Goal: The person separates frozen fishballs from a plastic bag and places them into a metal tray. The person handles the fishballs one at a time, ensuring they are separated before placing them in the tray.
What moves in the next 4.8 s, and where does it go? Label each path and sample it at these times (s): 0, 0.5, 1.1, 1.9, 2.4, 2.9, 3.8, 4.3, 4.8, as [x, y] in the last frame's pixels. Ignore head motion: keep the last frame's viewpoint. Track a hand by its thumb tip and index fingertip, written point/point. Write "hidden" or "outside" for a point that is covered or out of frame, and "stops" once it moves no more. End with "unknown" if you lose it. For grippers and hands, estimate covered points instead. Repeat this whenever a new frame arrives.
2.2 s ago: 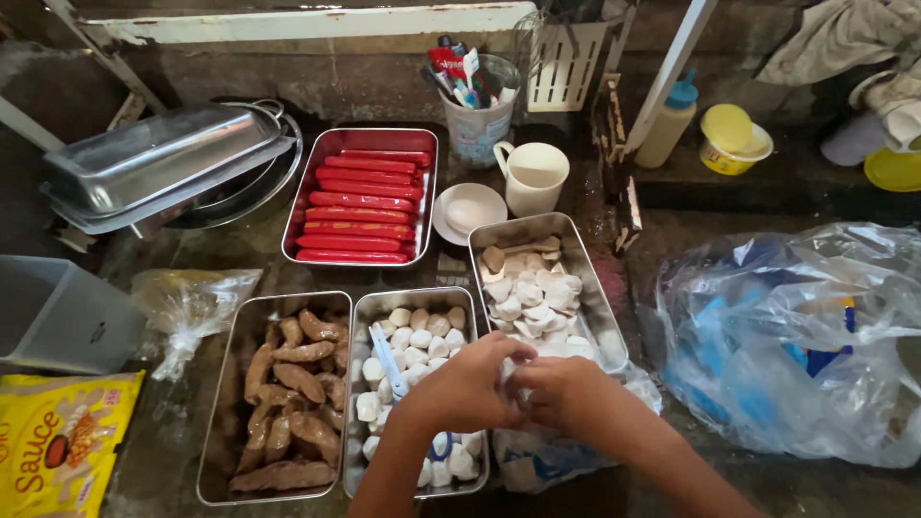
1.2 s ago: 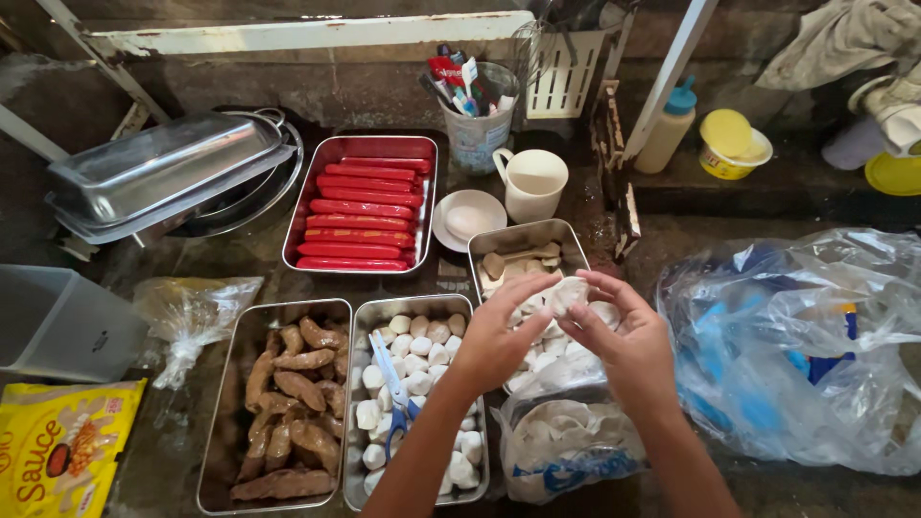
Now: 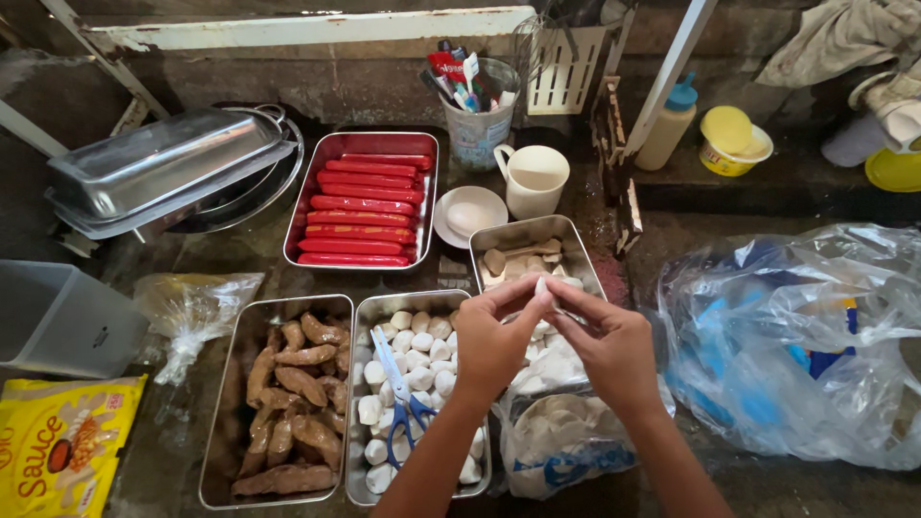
small clump of white fishballs: [543, 288] [542, 295] [540, 293] [540, 294] [538, 295] [540, 295] [545, 283] [550, 294] [568, 277]
left hand: [547, 296]/[544, 275] [541, 303]/[540, 280] [543, 301]/[538, 274] [540, 307]/[540, 274] [541, 310]/[531, 277] [542, 302]/[537, 273] [533, 293]/[539, 270] [534, 293]/[533, 279] [515, 273]/[520, 257]
right hand: [553, 315]/[554, 282] [557, 320]/[552, 289] [551, 315]/[551, 285] [553, 315]/[551, 285] [549, 325]/[543, 286] [551, 321]/[544, 284] [567, 290]/[553, 271] [543, 314]/[546, 265] [566, 290]/[567, 263]

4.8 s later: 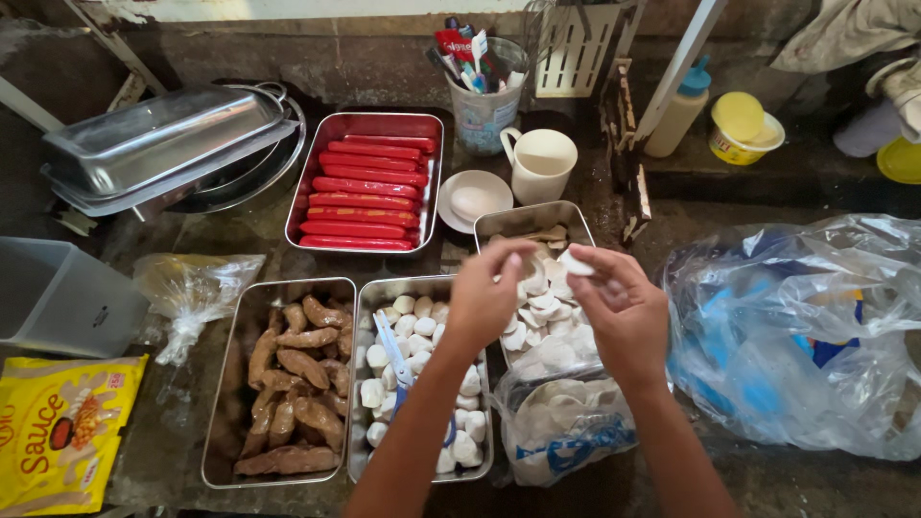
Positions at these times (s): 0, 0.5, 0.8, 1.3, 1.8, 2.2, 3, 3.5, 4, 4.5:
clear fishball bag with blue print: [567, 427] [567, 427] [567, 427] [570, 428] [598, 428] [607, 444] [610, 413] [586, 433] stops
clump of frozen white fishballs: hidden hidden hidden hidden hidden hidden [616, 324] [579, 295] [590, 281] [580, 280]
left hand: [521, 259]/[527, 242] [548, 379]/[556, 360] [531, 407]/[531, 355] [524, 423]/[554, 349] [535, 410]/[561, 338] outside/[564, 352] [592, 457]/[526, 340] [562, 286]/[549, 279] [541, 273]/[549, 282] [548, 294]/[542, 265]
right hand: [574, 276]/[575, 249] [588, 264]/[607, 248] [577, 301]/[572, 280] [576, 456]/[544, 383] [569, 438]/[544, 395] [630, 457]/[558, 415] [609, 353]/[594, 303] [578, 318]/[574, 270] [580, 296]/[591, 263] [582, 290]/[594, 246]

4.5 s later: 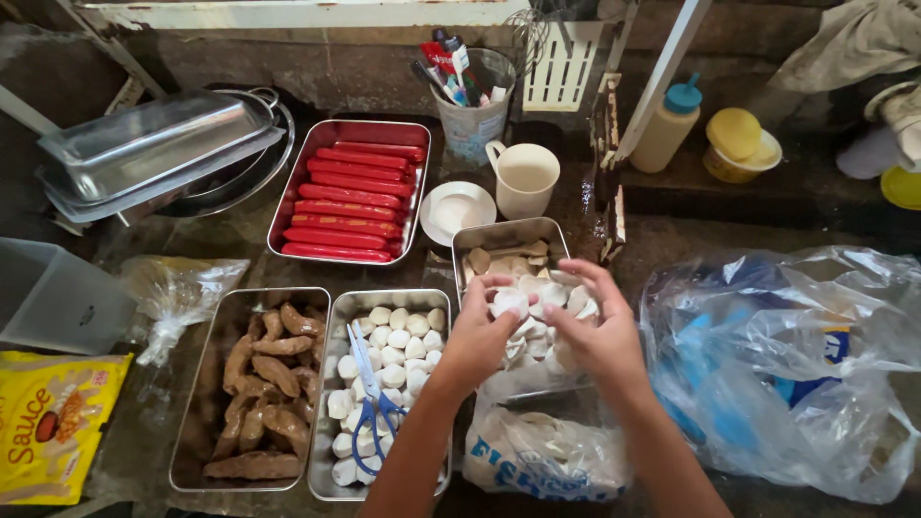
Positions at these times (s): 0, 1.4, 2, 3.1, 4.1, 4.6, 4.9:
clump of frozen white fishballs: [547, 299] [556, 292] [542, 280] [571, 279] [568, 278] [553, 288] [556, 291]
left hand: [517, 311]/[512, 282] [560, 324]/[542, 268] [544, 299]/[539, 271] [551, 303]/[544, 262] [545, 319]/[551, 268] [529, 288]/[522, 262] [535, 299]/[535, 264]
right hand: [545, 310]/[561, 266] [588, 270]/[567, 262] [567, 281]/[571, 273] [576, 275]/[577, 262] [595, 263]/[583, 251] [549, 291]/[548, 268] [547, 285]/[544, 269]

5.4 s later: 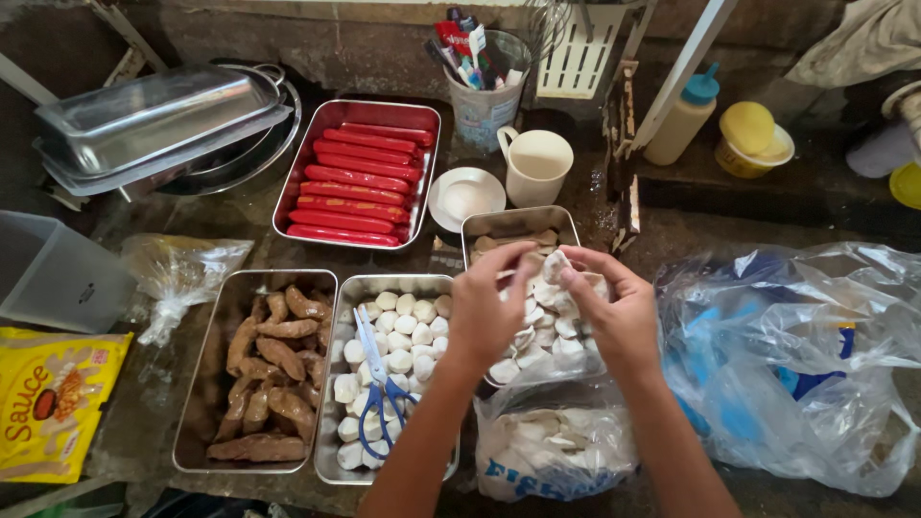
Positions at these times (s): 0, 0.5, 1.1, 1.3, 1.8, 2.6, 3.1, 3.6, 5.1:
left hand: [529, 274]/[531, 246] [561, 297]/[564, 239] [554, 295]/[550, 254] [559, 286]/[557, 252] [550, 275]/[555, 254] [547, 258]/[558, 267] [546, 278]/[547, 258] [530, 276]/[533, 268] [523, 293]/[526, 266]
right hand: [566, 274]/[564, 253] [571, 280]/[578, 247] [562, 277]/[583, 236] [567, 274]/[580, 233] [565, 271]/[565, 252] [569, 269]/[576, 258] [565, 270]/[572, 260] [556, 278]/[553, 259] [557, 274]/[557, 257]

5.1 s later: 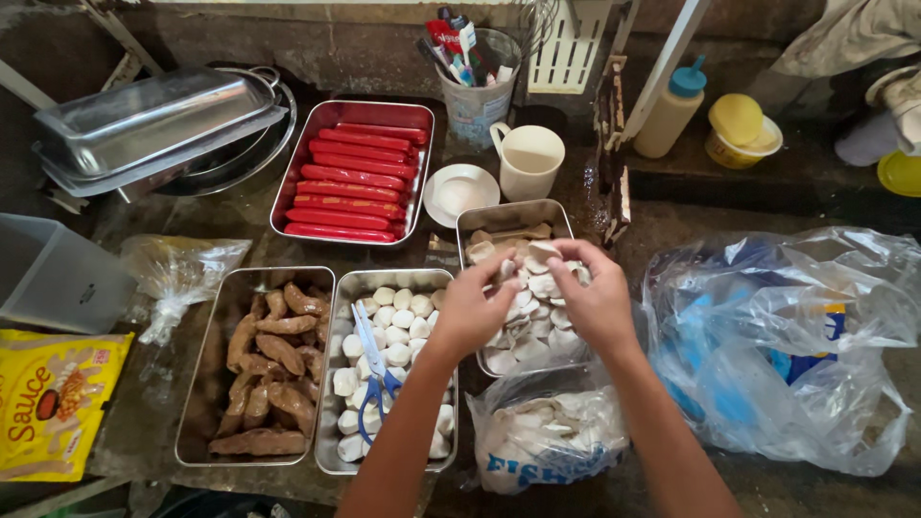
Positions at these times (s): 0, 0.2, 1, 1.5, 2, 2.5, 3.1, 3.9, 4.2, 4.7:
clear fishball bag with blue print: [550, 436] [550, 436] [550, 436] [550, 436] [550, 436] [550, 436] [550, 436] [536, 452] [544, 457] [573, 497]
stuck pair of white fishballs: hidden [562, 268] [525, 258] [526, 258] [521, 262] [520, 267] [546, 247] hidden hidden hidden
left hand: [517, 284]/[521, 258] [521, 300]/[531, 273] [513, 261]/[518, 247] [524, 257]/[520, 244] [514, 263]/[526, 261] [514, 261]/[526, 267] [505, 282]/[503, 244] [524, 363]/[514, 363] [535, 355]/[526, 351] [575, 462]/[552, 390]
right hand: [550, 265]/[550, 249] [552, 276]/[555, 241] [527, 277]/[529, 240] [533, 270]/[529, 245] [534, 268]/[526, 259] [536, 272]/[526, 259] [562, 263]/[559, 223] [568, 445]/[551, 416] [562, 453]/[551, 419] [583, 491]/[559, 446]

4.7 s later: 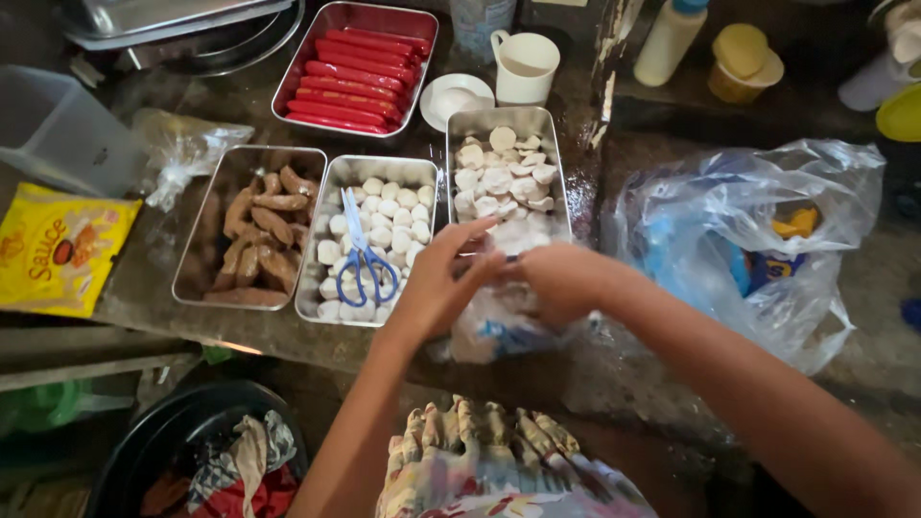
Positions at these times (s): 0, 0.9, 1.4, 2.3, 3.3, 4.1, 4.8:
clear fishball bag with blue print: [511, 314] [535, 269] [541, 257] [552, 255] [551, 247] [545, 248] [517, 268]
large clump of frozen white fishballs: hidden hidden [502, 275] [536, 260] [523, 251] [557, 209] [543, 116]
left hand: [504, 263]/[489, 219] [475, 323]/[470, 231] [480, 300]/[490, 276] [470, 287]/[471, 281] [484, 271]/[496, 269] [469, 292]/[453, 261] [521, 234]/[457, 198]
right hand: [521, 314]/[504, 289] [513, 287]/[496, 256] [534, 278]/[511, 242] [537, 285]/[531, 236] [538, 240]/[520, 225] [549, 227]/[539, 187] [530, 110]/[534, 75]

